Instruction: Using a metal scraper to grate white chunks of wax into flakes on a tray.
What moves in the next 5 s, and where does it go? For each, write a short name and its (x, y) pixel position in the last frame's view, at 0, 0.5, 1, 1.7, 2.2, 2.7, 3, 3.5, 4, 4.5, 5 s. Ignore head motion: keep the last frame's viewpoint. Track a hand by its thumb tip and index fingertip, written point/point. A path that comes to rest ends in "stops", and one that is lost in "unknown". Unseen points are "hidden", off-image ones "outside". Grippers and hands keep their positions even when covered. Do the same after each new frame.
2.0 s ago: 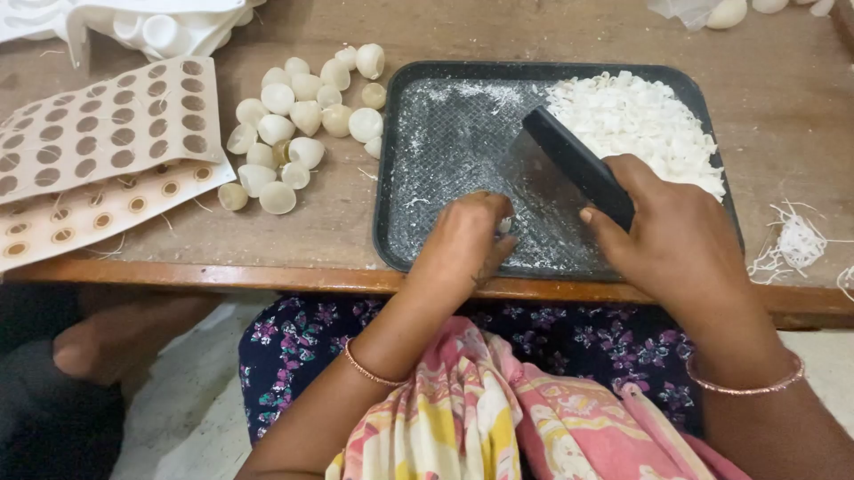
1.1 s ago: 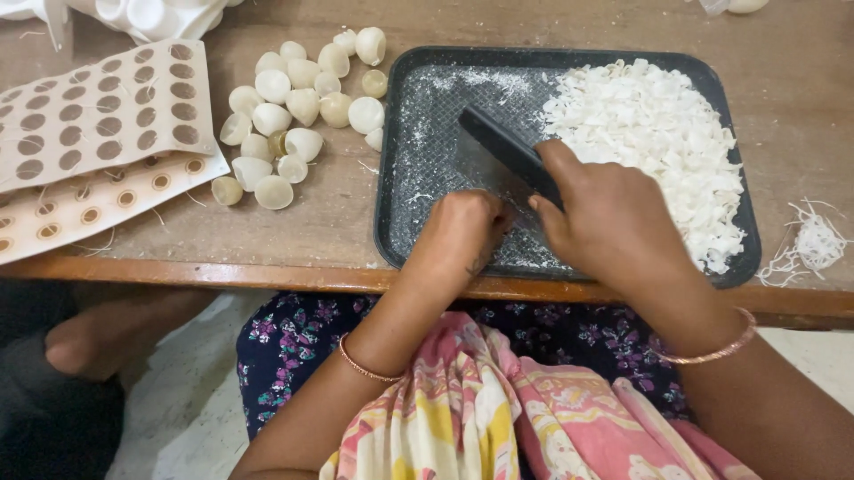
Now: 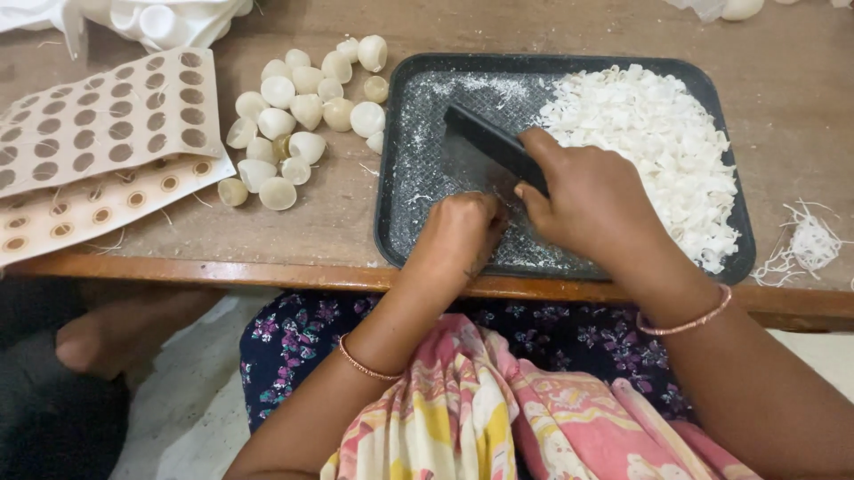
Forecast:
metal scraper with black handle: (488, 156) (579, 172) (519, 180) (545, 153) (529, 170) (518, 180) (611, 151) (658, 282) (648, 251) (654, 165) (701, 216)
pile of white wax flakes: (645, 147) (645, 147) (645, 147) (645, 147) (645, 147) (645, 147) (645, 147) (645, 147) (685, 146) (645, 113) (639, 141)
left hand: (498, 223)/(497, 220) (495, 219)/(500, 215) (486, 226)/(494, 224) (486, 217)/(505, 200) (475, 198)/(476, 181) (481, 193)/(477, 175) (469, 208)/(461, 193) (487, 261)/(472, 241) (504, 284)/(503, 270) stops
right hand: (524, 193)/(527, 144) (597, 197)/(610, 164) (542, 217)/(559, 168) (563, 180)/(575, 149) (548, 192)/(558, 145) (546, 211)/(549, 158) (629, 180)/(656, 133) (709, 310)/(696, 280) (720, 283)/(699, 250) (697, 190)/(704, 161) (759, 234)/(751, 213)

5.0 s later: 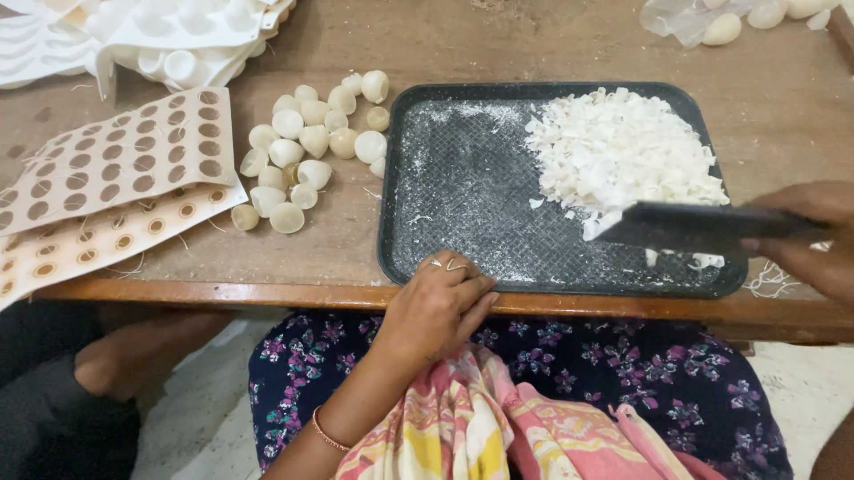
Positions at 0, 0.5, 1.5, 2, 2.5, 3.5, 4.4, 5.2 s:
metal scraper with black handle: (694, 229) (635, 259) (576, 212) (572, 155) (711, 111) (548, 182) (569, 170) (502, 172)
black plastic tray: (558, 185) (561, 189) (578, 181) (581, 184) (578, 183) (575, 176) stops
pile of white wax flakes: (624, 156) (635, 167) (644, 147) (653, 136) (628, 154) (645, 144) stops
white dome-shaped wax chunk: (314, 175) (314, 175) (314, 175) (314, 175) (314, 175) (314, 175) (500, 229) (509, 234)
left hand: (494, 298)/(491, 284) (498, 303)/(494, 288) (516, 294)/(509, 287) (520, 295)/(514, 286) (515, 294)/(509, 286) (316, 188)/(294, 158) (504, 246)/(508, 212) (519, 248)/(506, 226)
right hand: (752, 247)/(744, 226) (693, 283)/(673, 250) (619, 235)/(615, 207) (607, 179)/(605, 154) (739, 120)/(743, 105) (574, 215)/(567, 171) (586, 206)/(602, 165) (532, 214)/(538, 176)

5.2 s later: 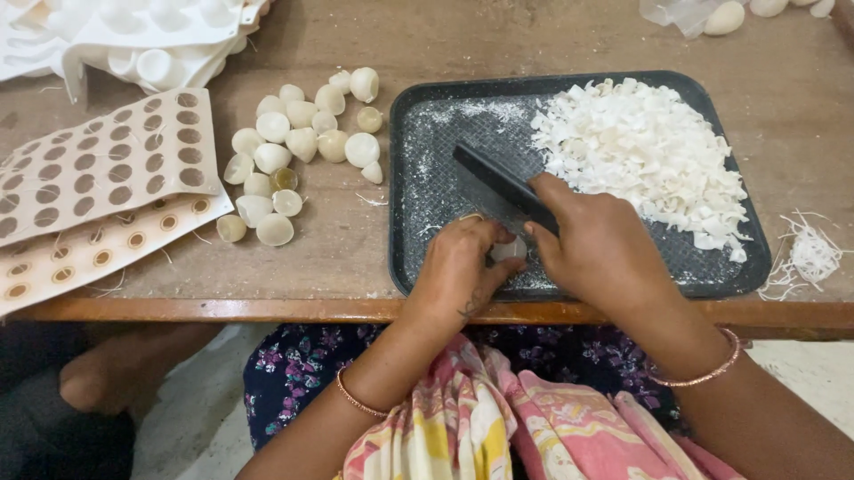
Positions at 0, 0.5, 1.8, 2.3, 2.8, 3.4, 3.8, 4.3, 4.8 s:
metal scraper with black handle: (499, 187) (528, 185) (519, 175) (487, 169) (529, 185) (500, 166) (541, 192) (491, 181) (536, 191)
right hand: (531, 229)/(536, 190) (550, 224)/(565, 183) (540, 214)/(559, 174) (518, 209)/(528, 167) (556, 231)/(574, 193) (525, 204)/(537, 174) (559, 232)/(573, 171) (522, 223)/(527, 175) (552, 232)/(560, 156)

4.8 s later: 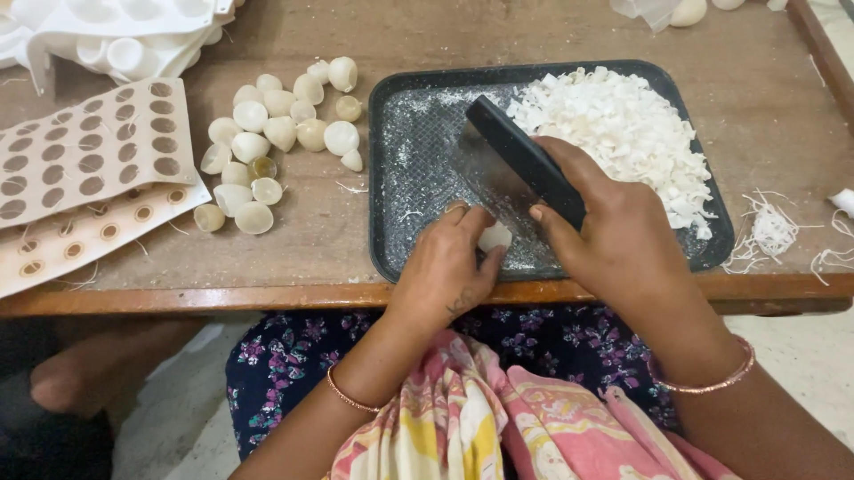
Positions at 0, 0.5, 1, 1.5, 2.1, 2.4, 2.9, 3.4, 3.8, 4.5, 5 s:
metal scraper with black handle: (516, 173) (522, 176) (524, 171) (493, 169) (508, 175) (500, 150) (479, 141) (512, 130) (478, 138) (523, 134) (488, 141)
right hand: (533, 213)/(539, 139) (540, 214)/(544, 151) (541, 215)/(545, 147) (518, 208)/(519, 153) (549, 218)/(545, 164) (527, 196)/(537, 140) (510, 186)/(513, 133) (533, 173)/(549, 113) (508, 181)/(516, 123) (540, 179)/(556, 122) (515, 183)/(526, 130)

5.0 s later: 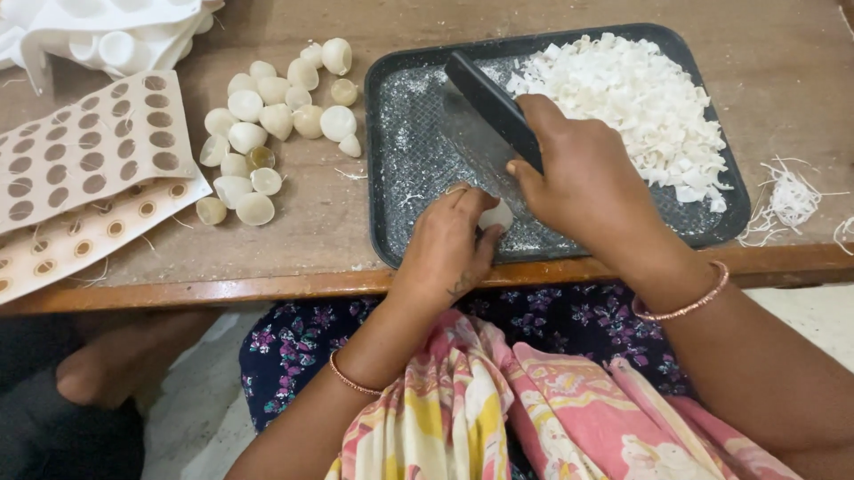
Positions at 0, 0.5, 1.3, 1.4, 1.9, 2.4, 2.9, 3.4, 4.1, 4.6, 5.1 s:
metal scraper with black handle: (486, 124) (461, 131) (481, 132) (478, 136) (486, 138) (487, 127) (457, 124) (509, 114) (474, 132) (463, 127) (505, 126)
right hand: (515, 167)/(524, 111) (495, 171)/(503, 136) (514, 176)/(503, 88) (512, 178)/(500, 100) (508, 172)/(502, 103) (511, 162)/(510, 85) (490, 164)/(484, 98) (527, 146)/(541, 84) (502, 170)/(499, 97) (491, 167)/(491, 104) (524, 165)/(536, 105)

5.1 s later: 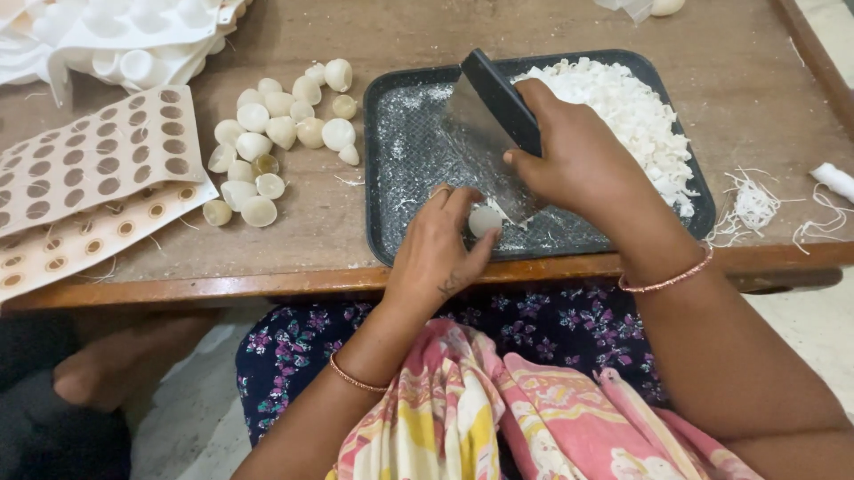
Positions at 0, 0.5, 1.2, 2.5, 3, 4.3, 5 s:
metal scraper with black handle: (491, 124) (483, 125) (461, 123) (460, 121) (501, 118) (459, 135) (473, 143)
white dome-shaped wax chunk: (484, 221) (486, 219) (485, 222) (486, 217) (483, 219) (488, 227) (489, 239)
left hand: (493, 229)/(479, 198) (484, 227)/(480, 208) (485, 231)/(479, 211) (490, 227)/(477, 210) (489, 228)/(476, 211) (497, 238)/(482, 210) (499, 246)/(487, 219)
right hand: (508, 159)/(520, 105) (501, 162)/(507, 103) (482, 159)/(490, 114) (489, 160)/(488, 114) (518, 150)/(532, 100) (488, 173)/(491, 124) (497, 177)/(504, 129)

